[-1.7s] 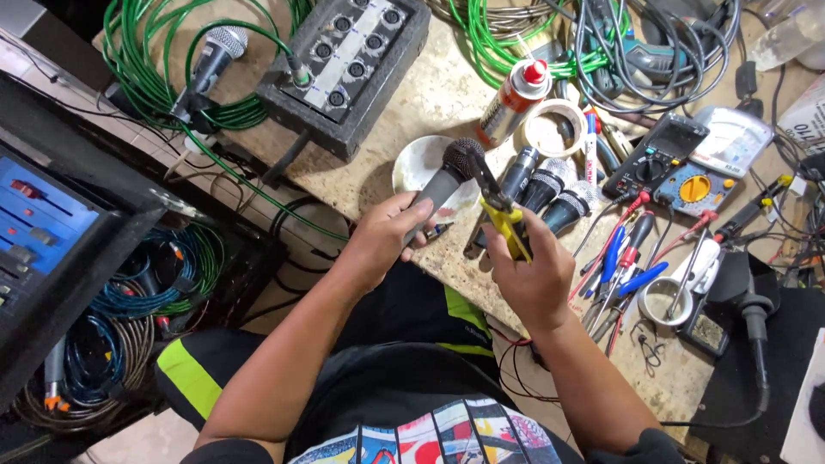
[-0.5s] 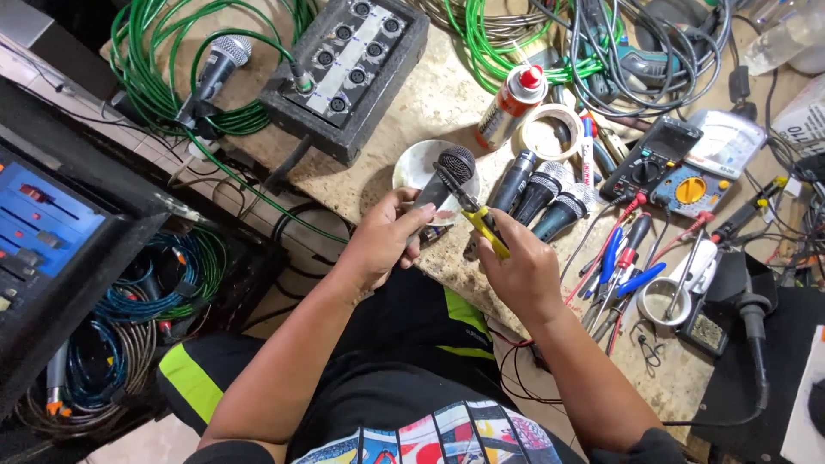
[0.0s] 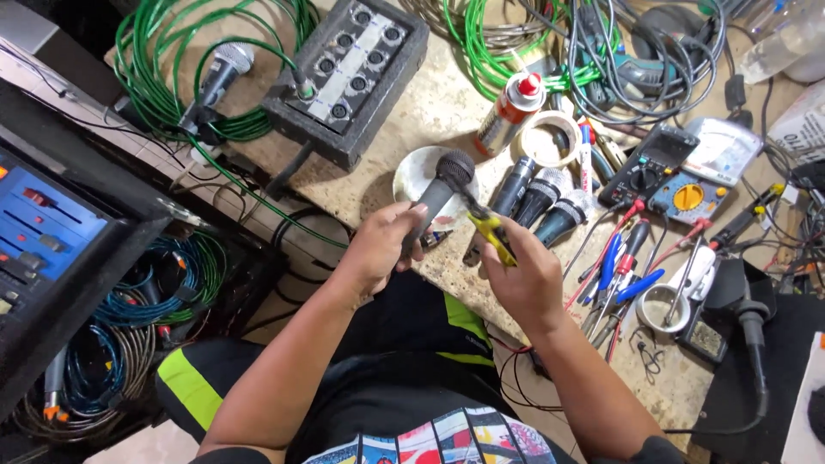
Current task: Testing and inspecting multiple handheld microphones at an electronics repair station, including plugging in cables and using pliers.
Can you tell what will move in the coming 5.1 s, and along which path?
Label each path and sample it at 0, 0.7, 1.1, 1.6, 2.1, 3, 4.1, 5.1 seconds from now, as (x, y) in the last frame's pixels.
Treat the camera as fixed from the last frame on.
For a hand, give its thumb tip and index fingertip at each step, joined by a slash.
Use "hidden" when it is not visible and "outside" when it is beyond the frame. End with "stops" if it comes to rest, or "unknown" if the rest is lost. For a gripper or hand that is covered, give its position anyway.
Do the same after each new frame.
yellow-handled pliers: (483, 219) (487, 221) (484, 220) (486, 222) (502, 223) (469, 220) (487, 223) (485, 222)
left hand: (424, 207)/(429, 208) (423, 210)/(429, 213) (418, 215)/(424, 213) (427, 212)/(423, 209) (414, 211)/(431, 230) (412, 214)/(424, 230) (425, 224)/(411, 210) (420, 224)/(406, 195)
right hand: (476, 246)/(488, 221) (476, 245)/(497, 224) (470, 242)/(485, 218) (475, 242)/(490, 223) (494, 242)/(515, 218) (468, 239)/(477, 219) (481, 237)/(491, 218) (480, 245)/(492, 222)

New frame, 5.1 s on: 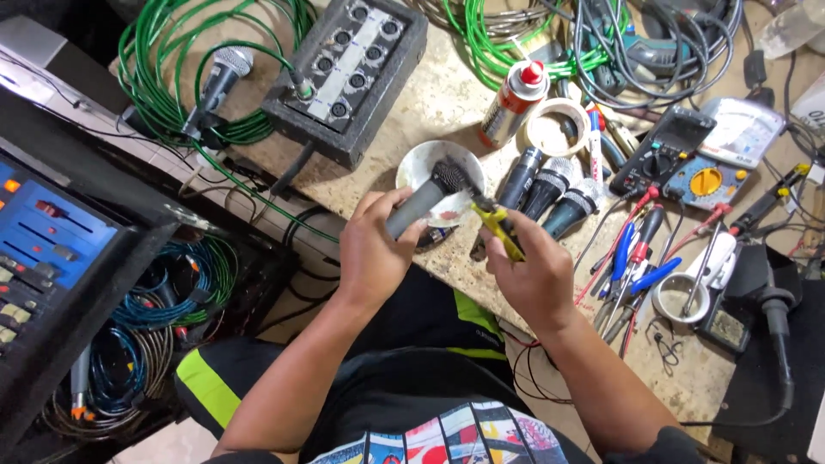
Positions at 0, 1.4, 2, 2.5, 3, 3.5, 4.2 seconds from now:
yellow-handled pliers: (490, 215) (478, 227) (490, 228) (479, 232) (483, 240) (497, 230) (509, 236)
left hand: (423, 220)/(408, 191) (427, 222)/(416, 209) (420, 221)/(411, 214) (433, 230)/(419, 213) (432, 226)/(425, 216) (421, 223)/(423, 209) (421, 226)/(427, 220)
right hand: (485, 239)/(496, 216) (469, 247)/(479, 228) (485, 241)/(497, 224) (478, 247)/(482, 230) (478, 253)/(487, 235) (489, 244)/(504, 228) (490, 246)/(502, 228)

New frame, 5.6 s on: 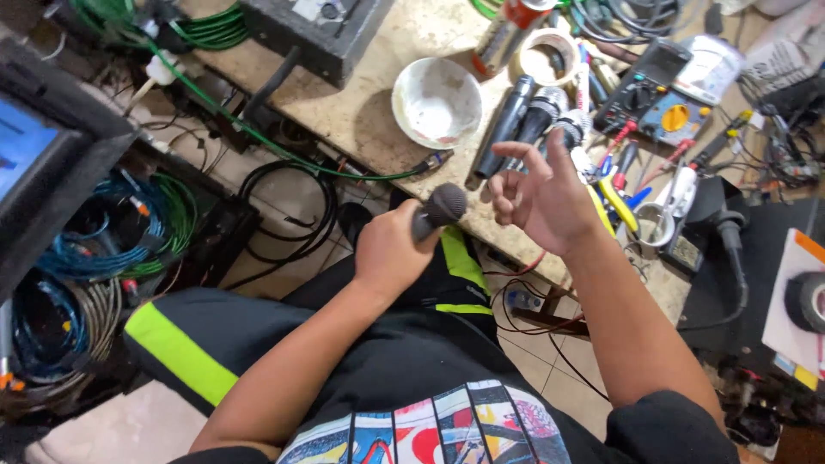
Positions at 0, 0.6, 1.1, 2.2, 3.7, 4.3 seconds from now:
gray microphone with dark grille: (433, 214) (365, 205) (316, 212) (344, 248) (301, 302) (314, 292)
left hand: (438, 232)/(423, 224) (399, 217)/(385, 216) (339, 224)/(304, 218) (380, 234)/(378, 229) (277, 295)/(281, 301) (295, 285)/(294, 287)
right hand: (564, 132)/(498, 149) (460, 171)/(419, 173) (374, 205)/(370, 206) (383, 291)/(370, 245) (304, 322)/(323, 312) (305, 312)/(325, 297)

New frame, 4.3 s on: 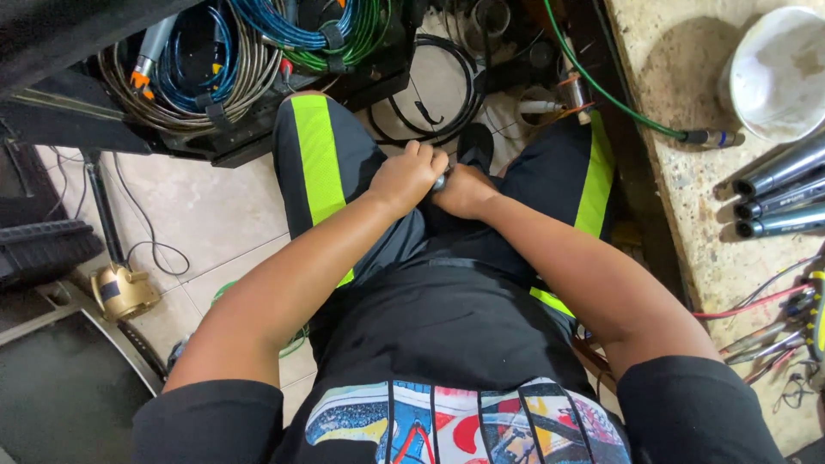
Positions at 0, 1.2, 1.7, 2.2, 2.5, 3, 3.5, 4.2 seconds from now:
gray microphone with dark grille: (440, 180) (456, 183) (478, 188) (577, 190) (809, 212) outside outside outside
white bowl: (779, 73) (779, 73) (779, 73) (779, 73) (779, 73) (780, 64) outside outside
left hand: (428, 162)/(429, 163) (444, 176)/(441, 180) (479, 167)/(475, 174) (575, 127)/(636, 115) (694, 159)/(756, 109) (771, 147)/outside outside (816, 163)/outside
right hand: (420, 195)/(441, 193) (441, 190)/(452, 194) (469, 198)/(483, 198) (563, 235)/(558, 198) (764, 241)/(763, 199) outside outside outside

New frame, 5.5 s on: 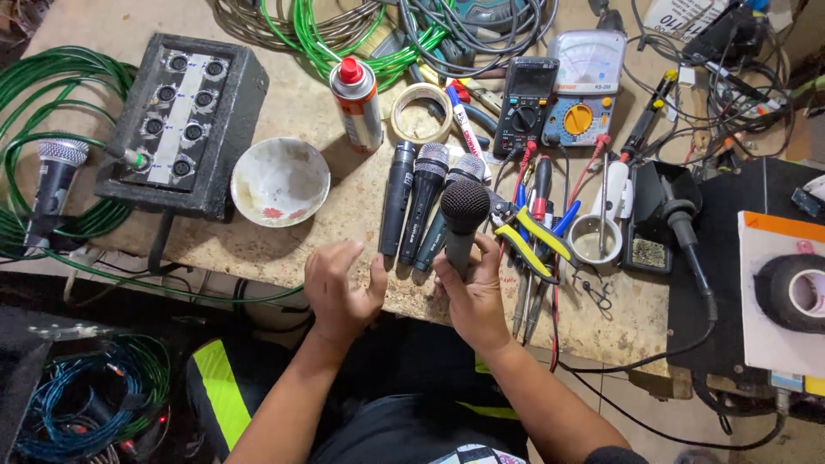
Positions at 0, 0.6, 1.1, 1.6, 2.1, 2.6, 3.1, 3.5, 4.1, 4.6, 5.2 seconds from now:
gray microphone with dark grille: (462, 232) (451, 217) (305, 186) (301, 187) (311, 180) (318, 174) (317, 175) (315, 180) (315, 179) (315, 179) (306, 183)
left hand: (377, 256)/(361, 243) (210, 430)/(225, 444) (225, 374)/(173, 371) (231, 361)/(196, 355) (226, 360)/(203, 357) (226, 355)/(207, 363) (224, 352)/(205, 358) (220, 353)/(205, 358) (228, 351)/(209, 351) (222, 353)/(208, 352) (221, 354)/(208, 350)
right hand: (441, 265)/(462, 236) (466, 241)/(425, 241) (329, 200)/(289, 219) (324, 202)/(290, 216) (336, 185)/(292, 200) (337, 186)/(300, 186) (339, 183)/(298, 187) (329, 196)/(300, 199) (330, 197)/(307, 203) (332, 190)/(310, 205) (322, 198)/(304, 211)

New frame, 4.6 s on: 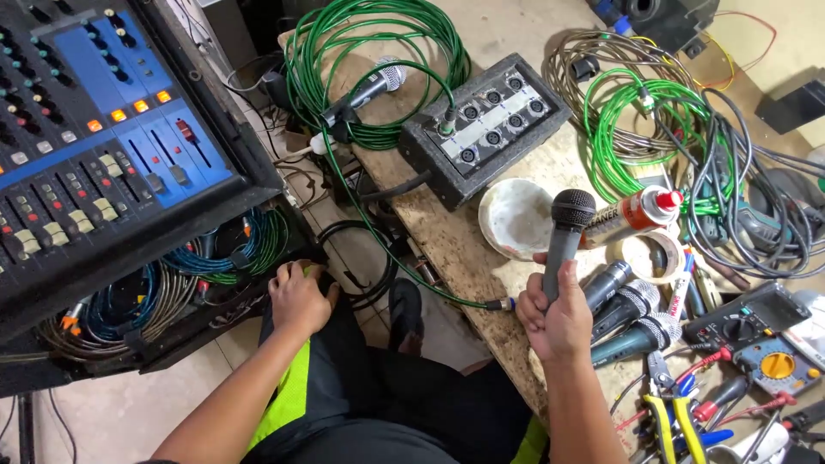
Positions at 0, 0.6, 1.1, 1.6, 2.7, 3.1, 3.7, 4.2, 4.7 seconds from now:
gray microphone with dark grille: (563, 244) (559, 243) (552, 248) stops
black microphone with silver grille: (366, 92) (366, 92) (366, 92) (366, 92) (366, 92) (375, 85) (375, 88) (415, 177) (417, 195)
left hand: (335, 285)/(322, 273) (334, 285)/(323, 272) (338, 284)/(325, 273) (338, 282)/(326, 271) (335, 132)/(344, 114) (367, 100)/(351, 102) (390, 119)/(366, 92) (424, 210)/(414, 174) (407, 213)/(414, 188)
right hand: (573, 263)/(536, 255) (565, 265)/(531, 257) (575, 269)/(529, 249) (556, 268)/(526, 247) (557, 265)/(522, 259) (558, 266)/(523, 262) (562, 264)/(528, 259) stops

